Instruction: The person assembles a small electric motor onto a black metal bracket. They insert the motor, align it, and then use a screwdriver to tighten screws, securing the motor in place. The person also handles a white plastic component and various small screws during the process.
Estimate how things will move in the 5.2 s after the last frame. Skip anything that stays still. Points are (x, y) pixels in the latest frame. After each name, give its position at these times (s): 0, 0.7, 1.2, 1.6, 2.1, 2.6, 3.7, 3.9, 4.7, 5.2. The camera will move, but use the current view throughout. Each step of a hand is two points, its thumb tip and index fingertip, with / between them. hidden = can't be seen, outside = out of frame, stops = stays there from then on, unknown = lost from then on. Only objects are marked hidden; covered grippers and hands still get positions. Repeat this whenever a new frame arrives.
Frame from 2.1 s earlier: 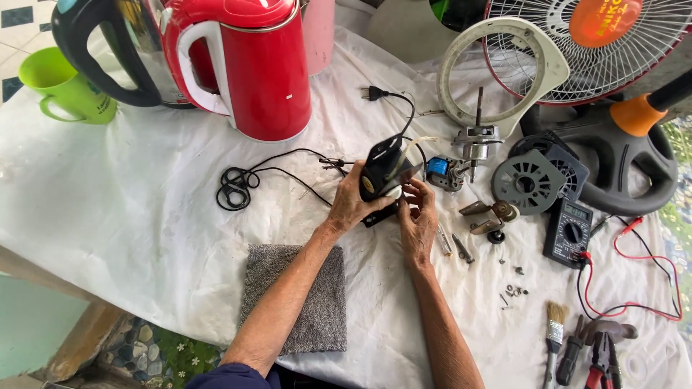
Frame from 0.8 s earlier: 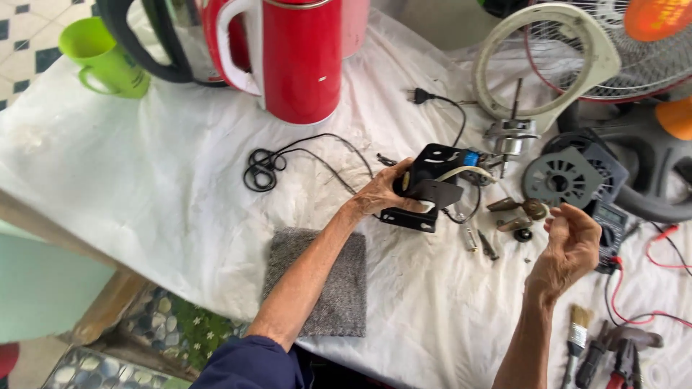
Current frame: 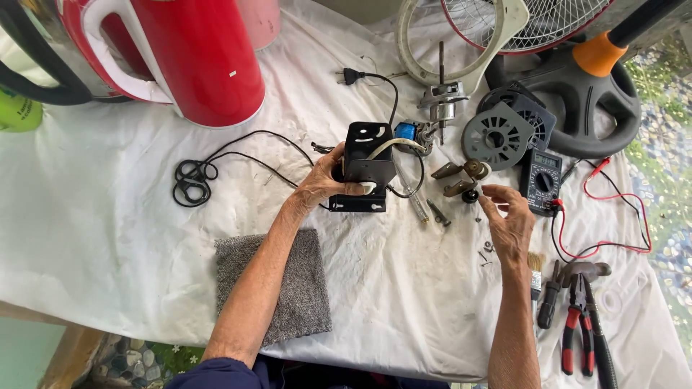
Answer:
metal pivot joint with white plastic neck: (462, 176) (460, 177) (479, 167) (462, 136) (420, 137) (405, 142) (415, 149) (412, 141) (387, 141) (390, 140)
left hand: (368, 195)/(366, 151) (369, 193)/(365, 151) (364, 192)/(362, 162) (363, 191)/(365, 155) (362, 192)/(364, 151) (363, 191)/(364, 158) (365, 194)/(357, 161) (362, 191)/(363, 156) (361, 191)/(364, 154) (361, 192)/(358, 164)
right hand: (480, 198)/(484, 190) (459, 193)/(453, 158) (469, 187)/(475, 153) (448, 158)/(467, 122) (408, 162)/(405, 113) (396, 162)/(382, 129) (408, 159)/(416, 131) (413, 145)/(420, 132) (383, 145)/(396, 131) (386, 141)/(398, 127)

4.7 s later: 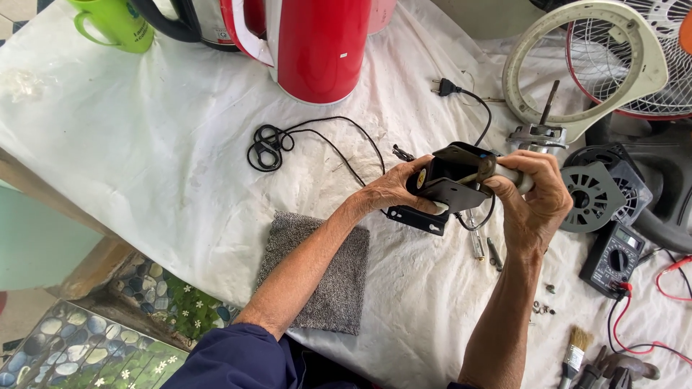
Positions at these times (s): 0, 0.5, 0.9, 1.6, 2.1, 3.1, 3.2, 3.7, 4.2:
right hand: (487, 174)/(504, 163) (491, 171)/(507, 160) (492, 184)/(510, 165) (486, 172)/(513, 154) (496, 171)/(523, 157) (494, 173)/(521, 154) (494, 172)/(521, 155) (496, 175)/(520, 146) (494, 174)/(517, 162)

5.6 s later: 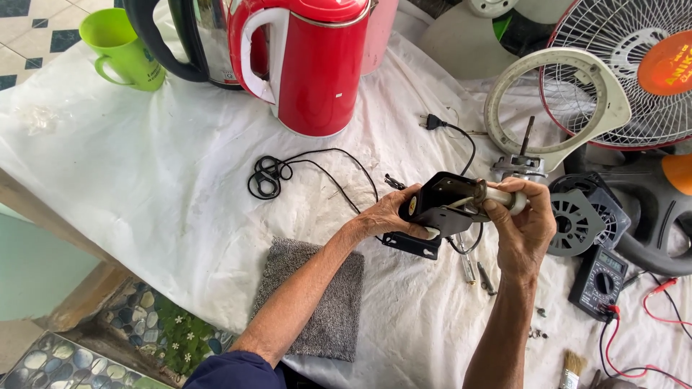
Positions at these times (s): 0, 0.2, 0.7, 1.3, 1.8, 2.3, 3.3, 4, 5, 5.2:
black metal bracket housing: (436, 211) (436, 212) (438, 212) (439, 212) (438, 215) (438, 214) (438, 222) (439, 235) stops
black cable with loose wire ends: (396, 183) (396, 183) (396, 183) (396, 183) (396, 183) (396, 183) (396, 183) (417, 216) (405, 210) (416, 198)
left hand: (429, 240)/(432, 205) (429, 240)/(432, 206) (435, 241)/(437, 197) (440, 229)/(431, 182) (441, 229)/(430, 186) (440, 230)/(428, 185) (394, 173)/(398, 175) (426, 218)/(429, 208) (447, 200)/(440, 198) (450, 193)/(446, 190)
right hand: (489, 196)/(508, 187) (481, 198)/(502, 188) (484, 196)/(503, 187) (482, 202)/(502, 177) (481, 225)/(522, 198) (445, 224)/(498, 206) (413, 226)/(477, 212) (423, 242)/(490, 222) stops

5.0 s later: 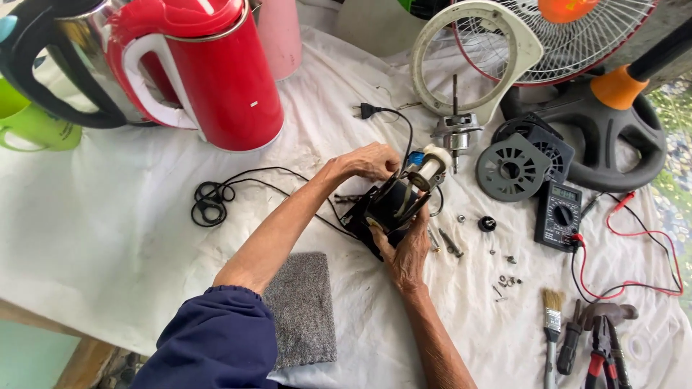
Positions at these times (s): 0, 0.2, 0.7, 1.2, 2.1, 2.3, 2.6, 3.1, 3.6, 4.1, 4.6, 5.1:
black metal bracket housing: (387, 212) (387, 210) (381, 209) (376, 204) (384, 202) (387, 197) (391, 203) (398, 210) (401, 215) stops
metal pivot joint with white plastic neck: (428, 170) (429, 168) (418, 165) (405, 155) (403, 149) (403, 145) (398, 152) (397, 159) (400, 168) (402, 165) (401, 172) (406, 175)
black cable with loose wire ends: (357, 198) (359, 183) (340, 119) (336, 160) (304, 174) stops
left hand: (396, 177)/(390, 176) (396, 169)/(392, 167) (351, 96)/(341, 90) (329, 149)/(329, 135) (367, 218)/(366, 177) (372, 215)/(365, 176) (376, 216)/(365, 189) (377, 214)/(362, 204) (383, 220)/(365, 210) (374, 178)/(362, 136) (400, 182)/(405, 152) (406, 183)/(413, 157)
right hand: (371, 227)/(427, 192) (370, 226)/(426, 190) (371, 226)/(409, 198) (361, 231)/(399, 199) (370, 222)/(403, 187) (372, 220)/(402, 185) (363, 228)/(402, 194) (385, 232)/(412, 199) (391, 235)/(405, 201) (387, 234)/(405, 196) (389, 235)/(408, 194) (390, 233)/(404, 199)

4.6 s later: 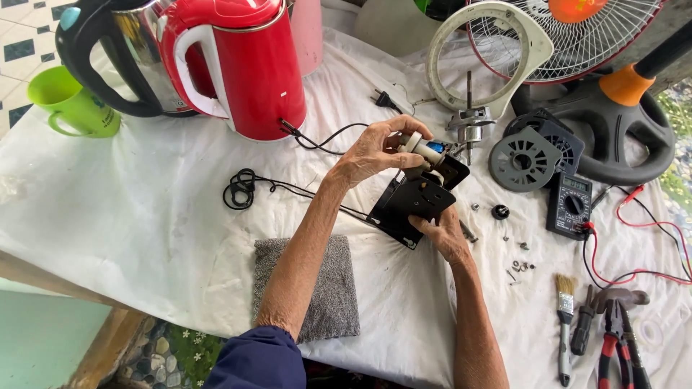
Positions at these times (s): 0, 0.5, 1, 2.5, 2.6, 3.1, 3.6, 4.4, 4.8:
small metal screw: hidden hidden hidden (531, 266) (531, 266) (514, 264) stops
left hand: (424, 162)/(428, 135) (429, 162)/(435, 139) (434, 190)/(443, 132) (434, 190)/(443, 152) (433, 189)/(442, 152) (426, 189)/(435, 158) (429, 189)/(437, 157) stops
right hand: (408, 219)/(426, 182) (408, 218)/(422, 186) (407, 218)/(418, 188) (533, 247)/(534, 242) (533, 255)/(534, 250) (518, 268)/(517, 263) stops

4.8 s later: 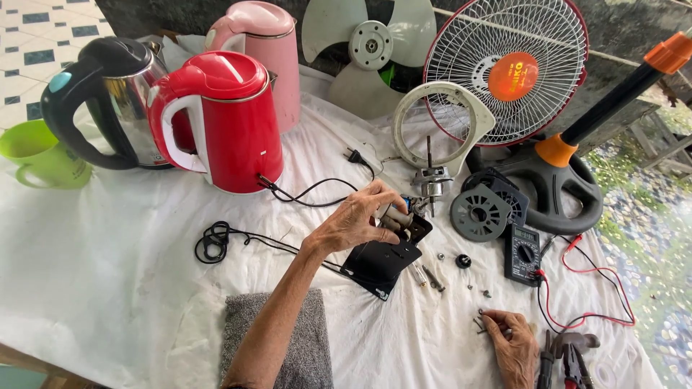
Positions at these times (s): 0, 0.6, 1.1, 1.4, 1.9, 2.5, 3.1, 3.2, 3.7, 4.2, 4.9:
small metal screw: (480, 311) (481, 311) (482, 311) (482, 312) (482, 312) (480, 310) (535, 236) (515, 227) (493, 245) (490, 249) (465, 232)
right hand: (485, 318)/(484, 314) (485, 317)/(486, 313) (486, 318)/(488, 312) (486, 318)/(486, 314) (485, 319)/(487, 314) (484, 317)/(485, 314) (538, 236)/(545, 241) (517, 228)/(526, 232) (495, 250)/(502, 255) (491, 252)/(496, 256) (468, 235)/(474, 231)

